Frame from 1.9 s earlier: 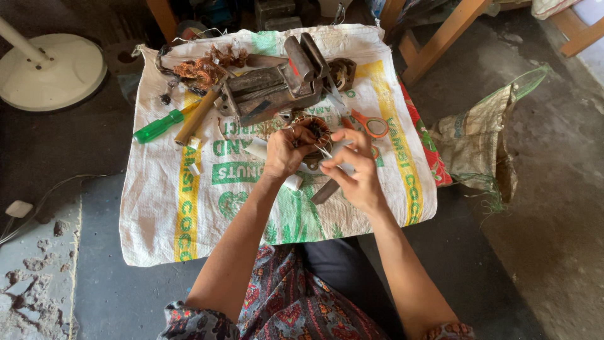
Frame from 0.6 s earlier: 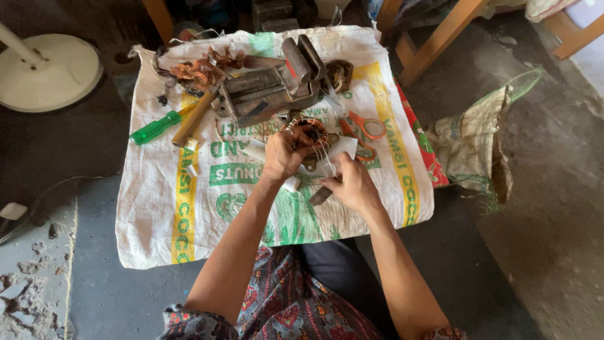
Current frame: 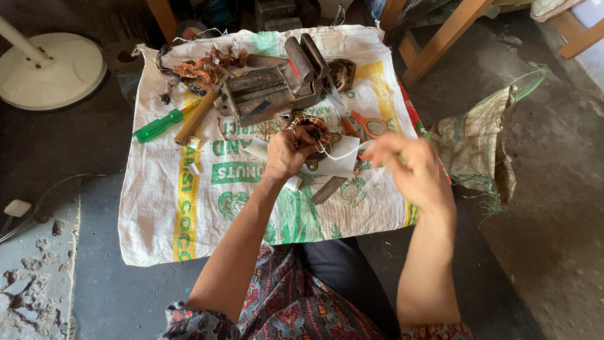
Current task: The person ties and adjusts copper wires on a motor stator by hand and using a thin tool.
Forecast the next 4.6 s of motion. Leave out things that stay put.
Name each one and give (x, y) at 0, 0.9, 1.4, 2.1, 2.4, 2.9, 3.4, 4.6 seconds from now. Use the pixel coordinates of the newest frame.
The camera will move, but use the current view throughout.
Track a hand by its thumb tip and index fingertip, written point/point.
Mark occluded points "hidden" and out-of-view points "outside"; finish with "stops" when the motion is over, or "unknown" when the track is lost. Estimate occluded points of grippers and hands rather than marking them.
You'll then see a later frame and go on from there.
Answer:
white binding string: (342, 154) (323, 150) (325, 150) (328, 159) (348, 141) (341, 152) (336, 161) (348, 166)
left hand: (316, 148)/(311, 145) (318, 147)/(312, 143) (316, 147)/(313, 144) (317, 146)/(313, 142) (321, 147)/(312, 142) (326, 158)/(315, 141) (321, 150)/(316, 145) (326, 151)/(315, 139)
right hand: (380, 162)/(368, 159) (319, 168)/(327, 165) (318, 162)/(329, 163) (335, 175)/(345, 183) (353, 118)/(352, 125) (328, 106)/(338, 117) (332, 131)/(338, 142) (327, 136)/(334, 139)

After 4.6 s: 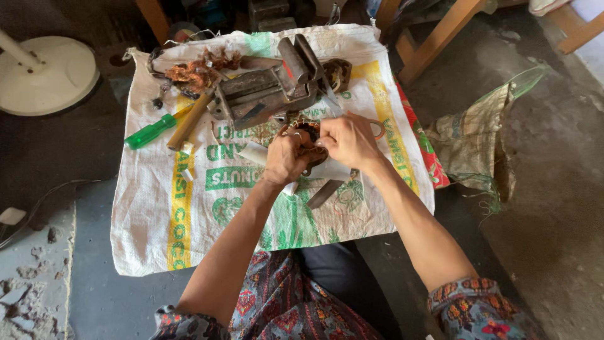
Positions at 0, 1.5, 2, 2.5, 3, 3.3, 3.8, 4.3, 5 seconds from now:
white binding string: (343, 167) (349, 173) (353, 171) (355, 174) (357, 181) (357, 179) (359, 179) (357, 179) (351, 187)
left hand: (321, 153)/(310, 141) (321, 156)/(308, 147) (321, 157)/(308, 150) (321, 158)/(311, 144) (294, 142)/(251, 113) (318, 192)/(317, 161) (302, 123)/(303, 102) (315, 138)/(306, 108) (318, 148)/(315, 146)
right hand: (322, 138)/(329, 141) (321, 143)/(328, 143) (322, 136)/(328, 136) (323, 146)/(322, 140) (321, 147)/(321, 144) (322, 146)/(323, 142) (322, 145)/(323, 144) (323, 145)/(323, 144) (329, 154)/(330, 155)

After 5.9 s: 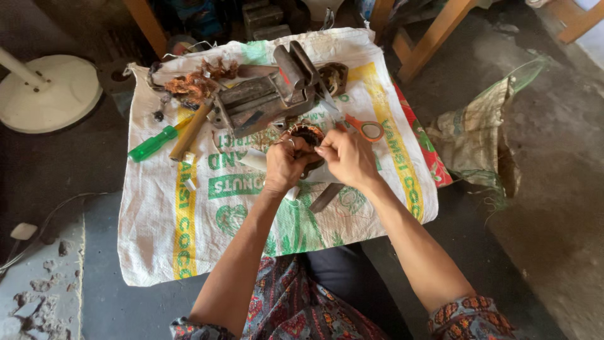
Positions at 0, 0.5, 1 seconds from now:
right hand: (319, 147)/(326, 149) (308, 147)/(314, 149) (278, 221)/(279, 207)

